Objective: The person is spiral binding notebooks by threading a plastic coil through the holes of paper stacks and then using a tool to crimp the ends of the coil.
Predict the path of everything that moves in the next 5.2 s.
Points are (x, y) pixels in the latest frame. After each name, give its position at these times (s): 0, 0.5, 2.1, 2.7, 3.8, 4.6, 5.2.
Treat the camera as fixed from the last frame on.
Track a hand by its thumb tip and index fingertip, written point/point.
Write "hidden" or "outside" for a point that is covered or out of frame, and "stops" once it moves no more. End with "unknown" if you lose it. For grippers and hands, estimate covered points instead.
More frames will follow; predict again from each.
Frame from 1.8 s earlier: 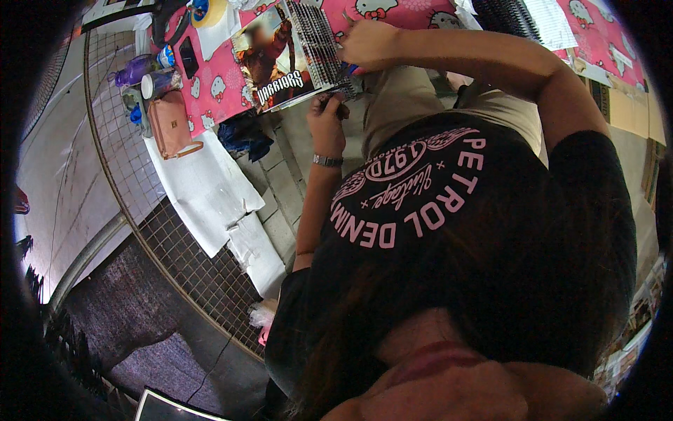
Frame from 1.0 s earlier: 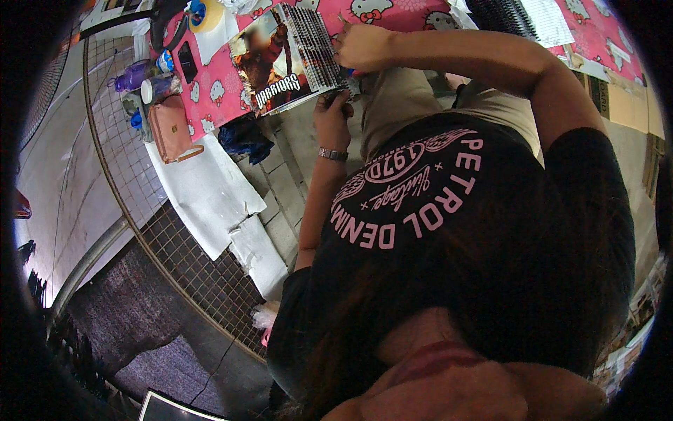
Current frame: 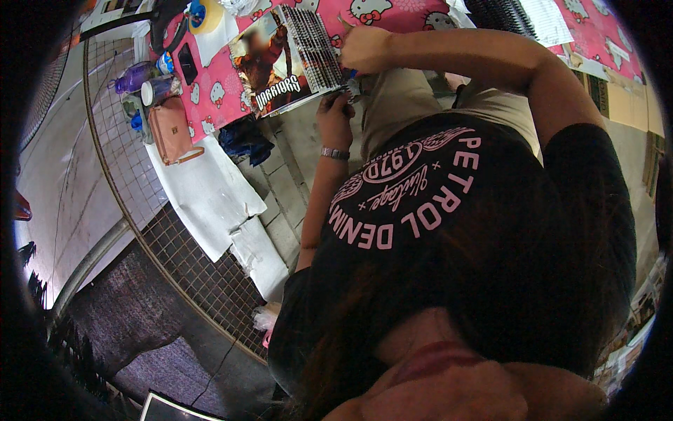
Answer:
blue-handled crimping pliers: (349, 74) (352, 73) (356, 64) (365, 51) (351, 72) stops
left hand: (348, 96)/(346, 95) (349, 94)/(348, 92) (361, 110)/(363, 102) outside (318, 62)/(297, 41) (315, 66)/(295, 40) (321, 69)/(297, 39)
right hand: (369, 69)/(362, 62) (366, 66)/(364, 61) (368, 63)/(367, 53) (373, 56)/(359, 33) (346, 93)/(344, 81) (348, 87)/(343, 73) (352, 86)/(344, 71)

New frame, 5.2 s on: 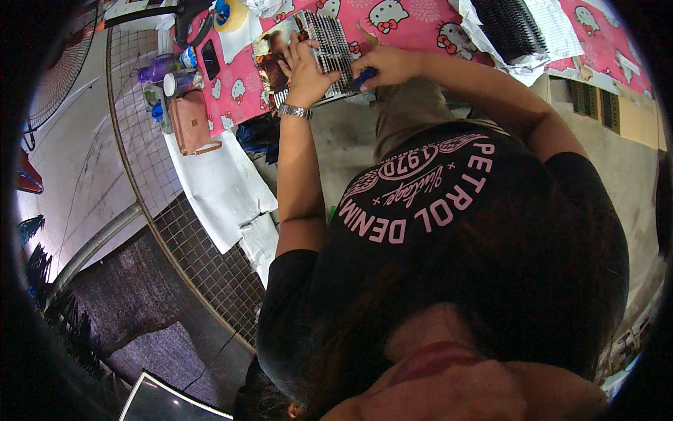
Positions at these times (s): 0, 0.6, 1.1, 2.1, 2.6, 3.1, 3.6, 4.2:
blue-handled crimping pliers: (365, 76) (368, 74) (366, 76) (365, 74) (366, 74) (367, 77) (371, 78) (381, 74)
right hand: (368, 92)/(360, 78) (369, 92)/(364, 80) (371, 93)/(365, 82) (374, 84)/(368, 78) (374, 83)/(370, 76) (380, 83)/(367, 76) (384, 85)/(367, 73) (370, 82)/(370, 72)

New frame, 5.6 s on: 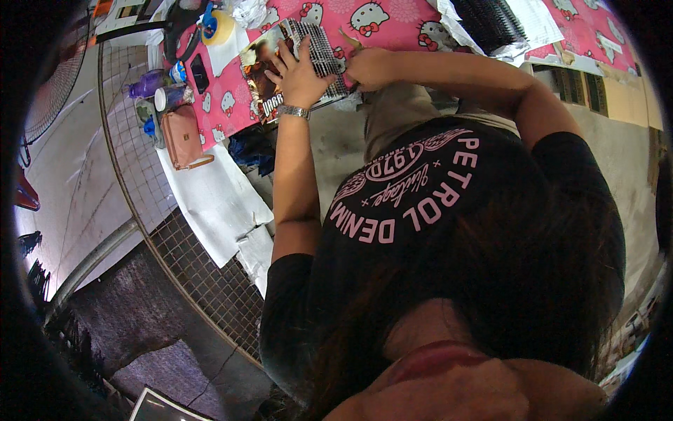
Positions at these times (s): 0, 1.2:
blue-handled crimping pliers: (354, 85) (376, 13)
right hand: (364, 89)/(361, 78) (301, 87)/(341, 63)

